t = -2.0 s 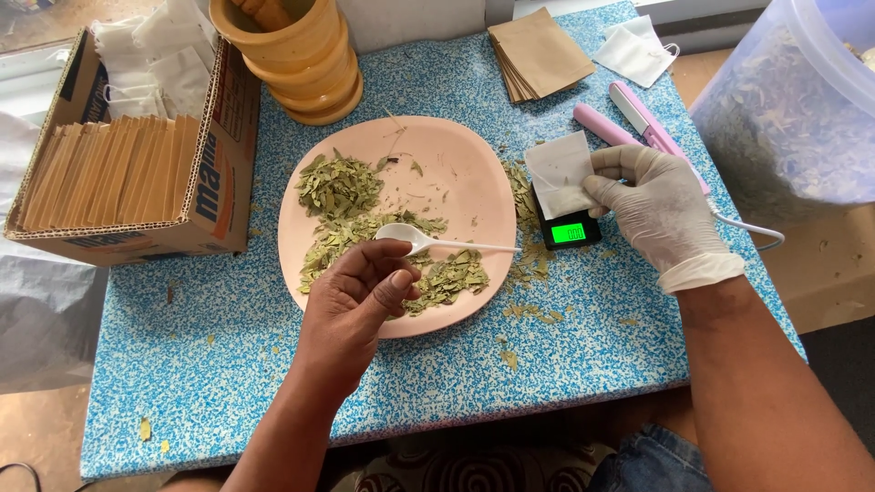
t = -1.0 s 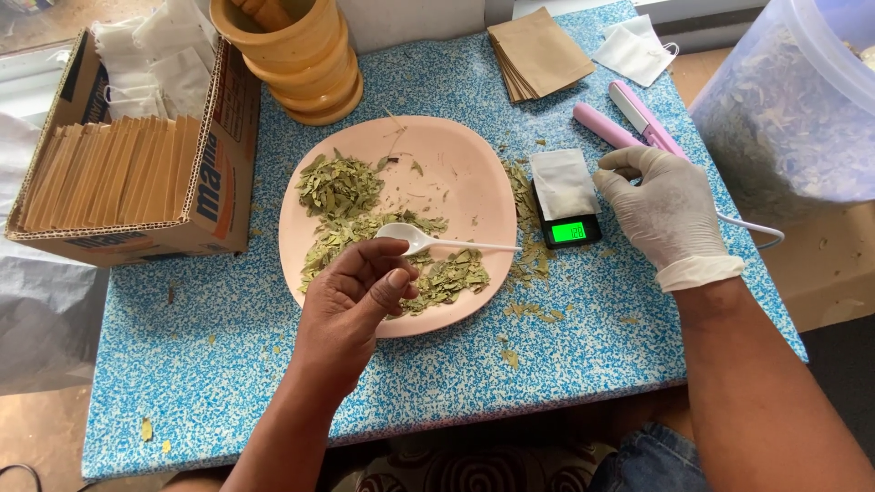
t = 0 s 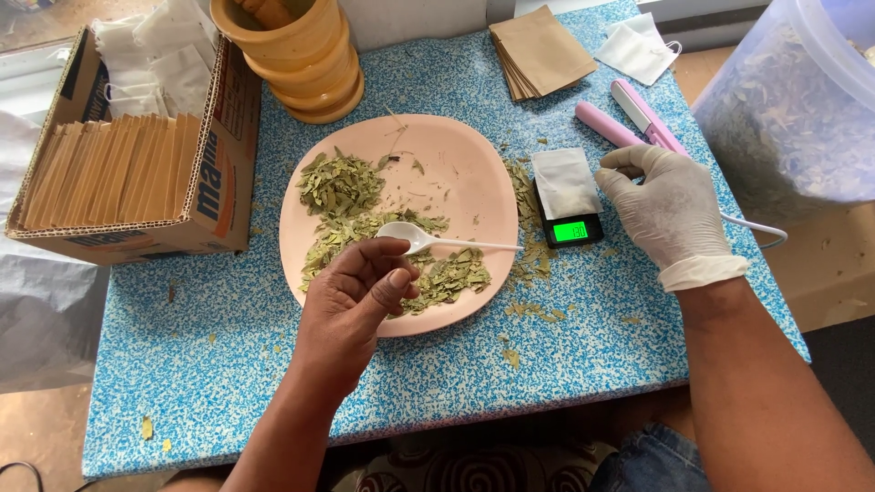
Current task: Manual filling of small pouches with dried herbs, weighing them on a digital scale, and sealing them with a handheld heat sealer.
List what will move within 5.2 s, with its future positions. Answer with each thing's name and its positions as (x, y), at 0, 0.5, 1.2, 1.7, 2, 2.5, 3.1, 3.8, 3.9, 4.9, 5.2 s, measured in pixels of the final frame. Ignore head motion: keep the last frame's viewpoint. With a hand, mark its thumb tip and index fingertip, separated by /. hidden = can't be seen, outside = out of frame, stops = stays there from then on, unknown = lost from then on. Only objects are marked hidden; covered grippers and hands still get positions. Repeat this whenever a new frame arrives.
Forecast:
white herb-filled pouch: (565, 183) (565, 183) (560, 182) (461, 223) (408, 241) (385, 247) (371, 246) (401, 281) (408, 275) (415, 276) (415, 276)
pink handheld heat sealer: (643, 134) (643, 134) (643, 134) (643, 134) (643, 134) (643, 134) (641, 135) (455, 275) (454, 271) (448, 278) (449, 277)
left hand: (405, 274)/(408, 249) (405, 274)/(408, 251) (394, 273)/(399, 244) (454, 299)/(452, 260) (435, 300)/(427, 247) (374, 270)/(371, 249) (349, 261)/(344, 244) (369, 283)/(376, 272) (378, 284)/(387, 270) (392, 285)/(377, 262) (391, 283)/(378, 262)
right hand: (598, 174)/(599, 168) (598, 174)/(598, 167) (572, 158)/(579, 131) (480, 219)/(490, 164) (429, 280)/(425, 220) (549, 175)/(548, 141) (631, 160)/(659, 134) (476, 322)/(469, 230) (470, 315)/(471, 232) (468, 317)/(468, 248) (467, 314)/(468, 249)

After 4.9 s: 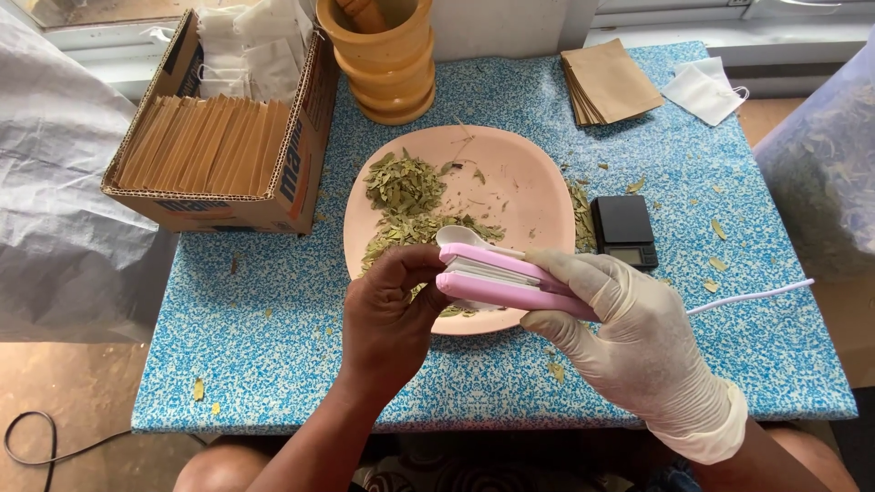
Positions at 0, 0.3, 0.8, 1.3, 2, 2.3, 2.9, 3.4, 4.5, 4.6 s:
white herb-filled pouch: (479, 277) (479, 278) (478, 279) (473, 288) (470, 265) (473, 263) (467, 260) (470, 257) (468, 237) (470, 236)
pink handheld heat sealer: (520, 283) (520, 282) (519, 283) (516, 275) (508, 251) (506, 247) (492, 242) (492, 240) (510, 224) (512, 223)
left hand: (459, 283)/(447, 259) (458, 281)/(448, 259) (456, 283)/(447, 258) (457, 277)/(448, 253) (454, 261)/(446, 223) (460, 258)/(458, 211) (456, 252)/(452, 215) (454, 249)/(448, 205) (397, 224)/(401, 205) (394, 228)/(397, 208)
right hand: (530, 323)/(539, 257) (530, 320)/(538, 258) (531, 317)/(537, 261) (523, 306)/(532, 255) (518, 273)/(525, 229) (512, 267)/(520, 227) (485, 269)/(496, 208) (486, 259)/(499, 228) (511, 235)/(525, 209) (511, 239)/(528, 211)

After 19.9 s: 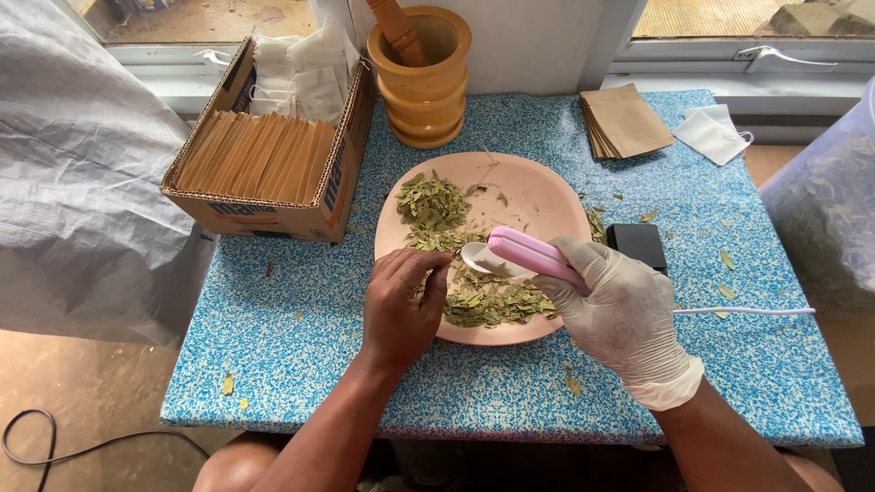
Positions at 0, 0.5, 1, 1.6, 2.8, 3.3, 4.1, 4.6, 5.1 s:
white herb-filled pouch: (502, 262) (502, 262) (502, 262) (501, 262) (502, 263) (502, 263) (484, 283) (487, 313) (439, 258)
pink handheld heat sealer: (545, 258) (546, 258) (545, 258) (545, 258) (545, 258) (545, 259) (526, 277) (517, 291) (585, 234)
left hand: (441, 266)/(451, 261) (442, 266)/(452, 261) (441, 266)/(451, 261) (442, 265)/(451, 260) (442, 266)/(451, 260) (441, 265)/(450, 259) (462, 277)/(458, 247) (477, 296)/(485, 284) (437, 257)/(439, 241)
right hand: (535, 275)/(554, 249) (534, 273)/(553, 249) (534, 274)/(555, 249) (534, 274)/(555, 248) (534, 275)/(552, 250) (534, 275)/(553, 251) (517, 294)/(533, 262) (503, 309)/(516, 273) (567, 260)/(585, 198)

